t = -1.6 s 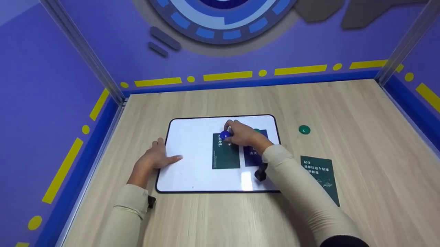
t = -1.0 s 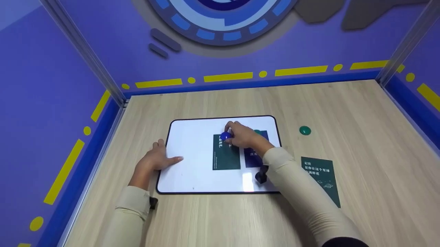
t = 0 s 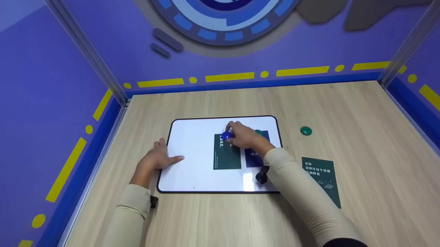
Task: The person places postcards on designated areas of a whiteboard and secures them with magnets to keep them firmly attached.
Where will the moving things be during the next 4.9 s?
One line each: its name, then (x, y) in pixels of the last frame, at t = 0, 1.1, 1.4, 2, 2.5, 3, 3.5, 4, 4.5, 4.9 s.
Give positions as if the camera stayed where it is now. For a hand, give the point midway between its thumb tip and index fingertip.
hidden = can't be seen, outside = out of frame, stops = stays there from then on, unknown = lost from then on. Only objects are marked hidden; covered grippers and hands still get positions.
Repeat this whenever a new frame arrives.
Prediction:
dark green postcard with planet drawing: (322, 180) (322, 180) (322, 180) (321, 182) (316, 177) (312, 173) (311, 171) (311, 172) (310, 170) (311, 168)
right hand: (228, 138) (279, 137) (307, 145) (318, 161) (312, 164) (311, 159) (311, 158) (311, 158) (312, 157) (313, 152)

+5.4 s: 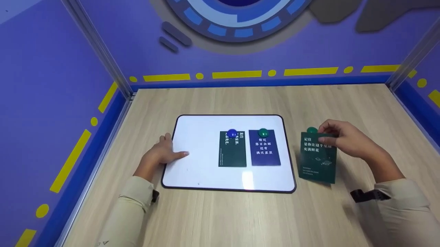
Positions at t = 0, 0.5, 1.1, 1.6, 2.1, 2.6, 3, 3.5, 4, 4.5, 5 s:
dark green postcard with planet drawing: (318, 157) (286, 149) (240, 161) (213, 159) (204, 149) (201, 146) stops
right hand: (320, 139) (291, 132) (242, 143) (216, 145) (209, 135) (206, 133) (206, 133) (207, 132) (207, 130) (244, 122) (308, 125)

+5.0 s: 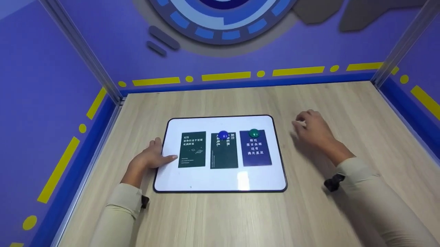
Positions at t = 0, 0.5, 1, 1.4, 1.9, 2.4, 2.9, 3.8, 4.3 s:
round green magnet: (302, 130) (302, 130) (302, 130) (301, 128) (301, 128) (303, 128) (303, 128) (300, 125) (249, 124)
right hand: (297, 124) (310, 128) (309, 134) (304, 131) (302, 130) (303, 131) (303, 131) (300, 127) (250, 126)

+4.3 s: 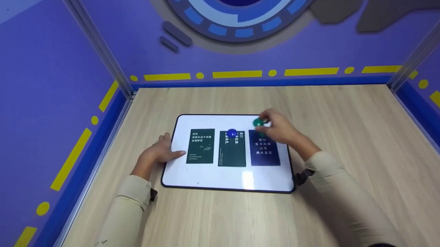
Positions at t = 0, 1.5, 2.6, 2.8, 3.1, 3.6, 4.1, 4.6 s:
round green magnet: (258, 123) (204, 133) stops
right hand: (260, 126) (203, 136) stops

